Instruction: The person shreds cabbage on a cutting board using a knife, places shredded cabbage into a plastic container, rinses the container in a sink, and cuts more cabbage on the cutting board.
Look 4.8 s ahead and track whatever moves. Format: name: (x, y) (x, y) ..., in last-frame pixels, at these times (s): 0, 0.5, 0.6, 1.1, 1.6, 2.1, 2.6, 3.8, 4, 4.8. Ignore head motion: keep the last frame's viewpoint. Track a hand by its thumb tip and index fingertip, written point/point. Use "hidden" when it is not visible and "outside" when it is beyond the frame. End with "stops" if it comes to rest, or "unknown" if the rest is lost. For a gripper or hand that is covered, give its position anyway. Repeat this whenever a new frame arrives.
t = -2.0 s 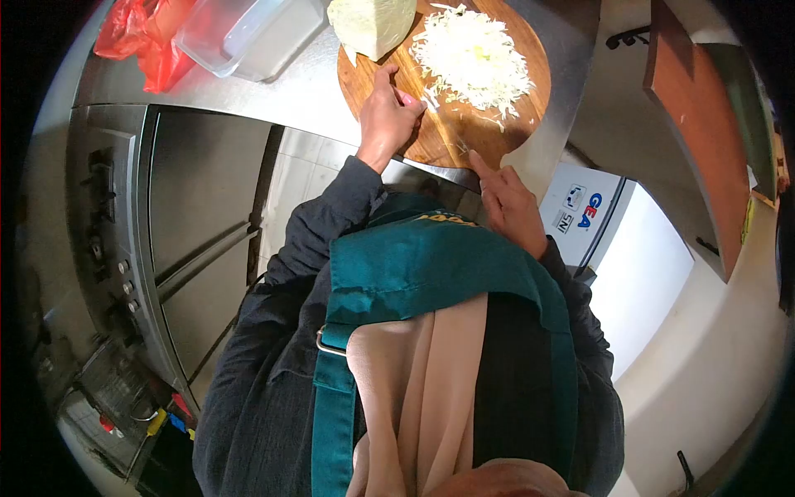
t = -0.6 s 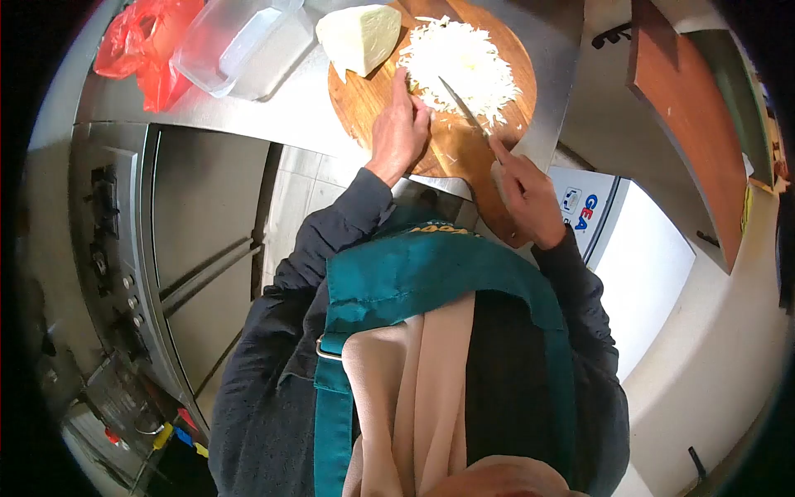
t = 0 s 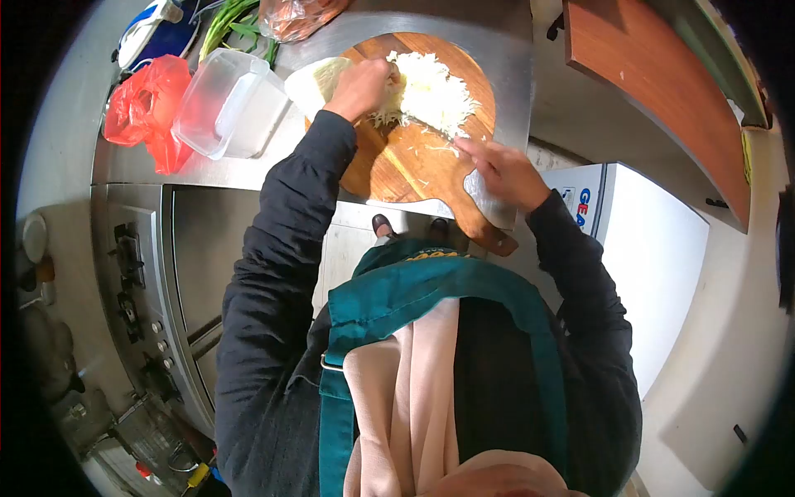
kitchen knife: (445, 137) (452, 125) (459, 124) (444, 158) (431, 171) (430, 164) (428, 167) (493, 110) (504, 113) (426, 164)
left hand: (388, 84)/(393, 78) (394, 88)/(397, 80) (399, 85)/(400, 80) (401, 149)/(396, 152) (397, 148)/(394, 155) (394, 149)/(396, 158) (395, 148)/(395, 156) (431, 51)/(420, 43) (434, 54)/(423, 44) (389, 134)/(386, 141)
right hand: (479, 160)/(461, 142) (492, 149)/(473, 130) (496, 148)/(478, 129) (476, 192)/(463, 168) (459, 211)/(446, 179) (464, 205)/(445, 171) (460, 206)/(443, 172) (517, 142)/(505, 115) (525, 149)/(516, 122) (453, 199)/(438, 170)

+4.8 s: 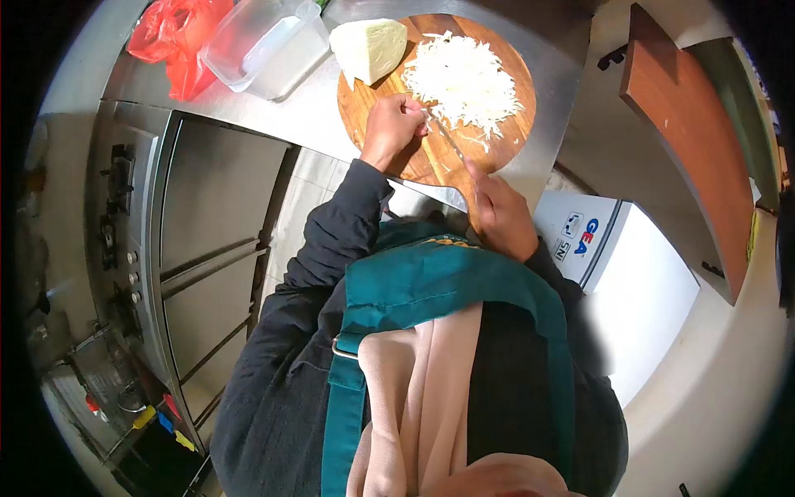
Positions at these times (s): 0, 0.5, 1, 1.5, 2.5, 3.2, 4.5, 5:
kitchen knife: (457, 150) (461, 147) (459, 146) (461, 148) (509, 142) (461, 149) (525, 118) (525, 112)
left hand: (425, 111)/(420, 118) (423, 113)/(421, 117) (422, 110)/(422, 117) (422, 111)/(421, 116) (457, 117)/(461, 105) (431, 120)/(427, 123) (450, 112)/(428, 78) (439, 87)/(455, 23)
right hand: (475, 192)/(469, 160) (480, 192)/(475, 157) (478, 188)/(472, 155) (479, 193)/(474, 157) (529, 190)/(525, 158) (480, 195)/(476, 159) (534, 144)/(535, 124) (535, 150)/(536, 129)

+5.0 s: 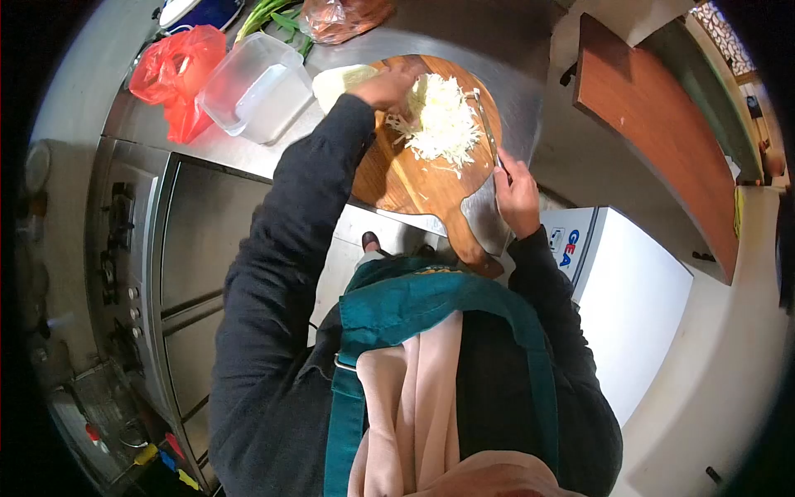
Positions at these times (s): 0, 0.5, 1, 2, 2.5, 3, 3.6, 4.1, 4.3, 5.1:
kitchen knife: (489, 137) (469, 149) (458, 148) (412, 133) (244, 81) (245, 79) (284, 94) (463, 189) (466, 192) (423, 185)
pile of shredded cabbage: (441, 119) (443, 123) (439, 120) (417, 97) (256, 58) (272, 101) stops
left hand: (411, 123)/(421, 62) (440, 139)/(417, 77) (437, 128)/(419, 90) (400, 104)/(407, 84) (237, 67)/(243, 54) (234, 81)/(245, 64) (233, 135)/(239, 126) (415, 99)/(424, 92) (453, 134)/(459, 132) (386, 153)/(387, 154)
right hand: (502, 170)/(501, 150) (470, 172)/(473, 151) (464, 167)/(460, 150) (410, 153)/(418, 133) (246, 90)/(245, 85) (259, 100)/(262, 93) (289, 122)/(293, 100) (451, 225)/(467, 204) (459, 236)/(468, 215) (439, 227)/(435, 200)

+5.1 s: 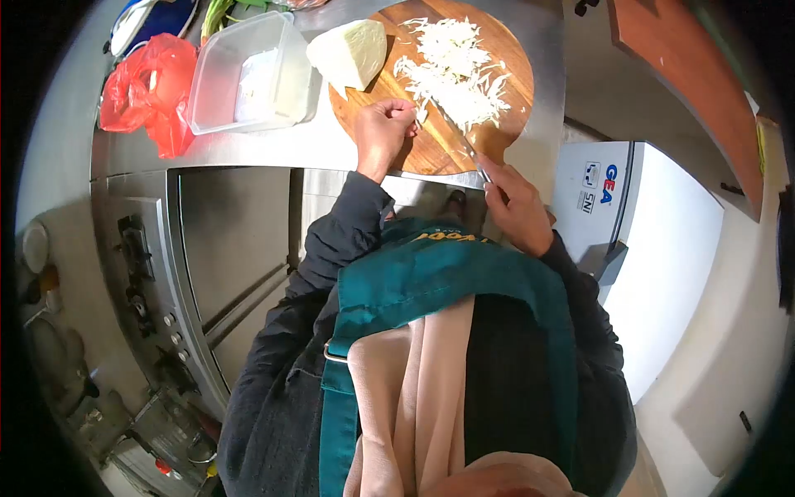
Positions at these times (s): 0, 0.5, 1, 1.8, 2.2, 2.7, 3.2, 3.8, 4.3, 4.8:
kitchen knife: (465, 143) (448, 143) (444, 140) (439, 136) (510, 54) (492, 63) (494, 90) (475, 104) (310, 44) (207, 78)
pile of shredded cabbage: (263, 87) (263, 87) (263, 87) (263, 87) (263, 87) (450, 73) (451, 70) (446, 66) (299, 2) (254, 82)
left hand: (411, 112)/(412, 112) (409, 114)/(398, 99) (410, 114)/(389, 90) (408, 110)/(390, 89) (447, 138)/(413, 92) (467, 111)/(415, 65) (470, 100)/(428, 50) (457, 104)/(421, 50) (308, 36)/(250, 2) (209, 86)/(219, 56)
right hand: (490, 188)/(481, 158) (476, 193)/(465, 158) (473, 192)/(461, 153) (473, 176)/(457, 148) (536, 83)/(524, 62) (517, 75)/(503, 62) (510, 109)/(497, 90) (487, 121)/(484, 98) (328, 55)/(319, 30) (234, 95)/(232, 86)

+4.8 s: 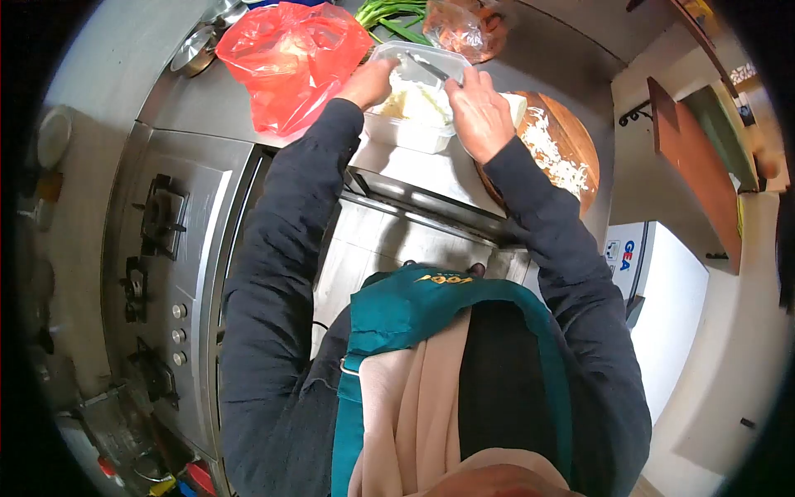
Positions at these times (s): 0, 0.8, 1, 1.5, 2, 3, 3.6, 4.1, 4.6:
kitchen knife: (437, 73) (599, 206) (590, 206) (595, 199) (562, 193) (526, 112) (436, 82) (591, 150) (591, 167)
left hand: (380, 82)/(396, 61) (547, 100)/(568, 93) (546, 116)/(545, 111) (530, 145)/(550, 128) (540, 182)/(550, 144) (510, 93)/(502, 51) (390, 77)/(393, 64) (516, 139)/(524, 132) (538, 176)/(545, 162)
right hand: (459, 101)/(455, 93) (596, 227)/(604, 214) (584, 226)/(592, 212) (593, 224)/(595, 212) (560, 207)/(564, 193) (528, 129)/(526, 107) (442, 117)/(446, 108) (598, 169)/(595, 156) (605, 193)/(598, 180)

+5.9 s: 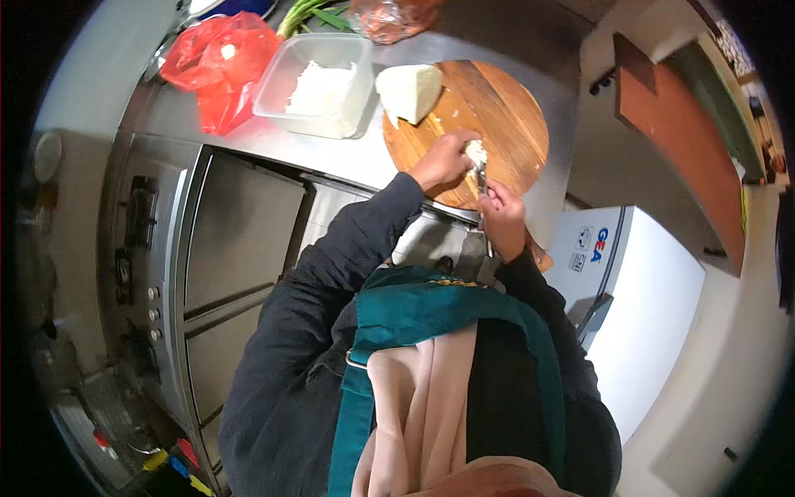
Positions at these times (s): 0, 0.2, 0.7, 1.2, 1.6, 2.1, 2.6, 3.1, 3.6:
kitchen knife: (482, 181) (468, 147) (330, 67) (329, 70) (331, 74) (333, 75) (346, 76) (448, 92) (493, 179)
left hand: (469, 162)/(477, 139) (454, 128)/(460, 103) (304, 78)/(308, 56) (290, 87)/(297, 74) (361, 149)/(364, 133) (388, 129)/(390, 120) (302, 100)/(304, 92) (332, 131)/(336, 123) (431, 93)/(424, 44)
right hand: (485, 196)/(484, 182) (469, 166)/(466, 151) (339, 84)/(337, 72) (333, 80)/(332, 70) (348, 85)/(345, 73) (348, 95)/(349, 82) (351, 83)/(349, 68) (461, 122)/(457, 106) (510, 197)/(502, 184)

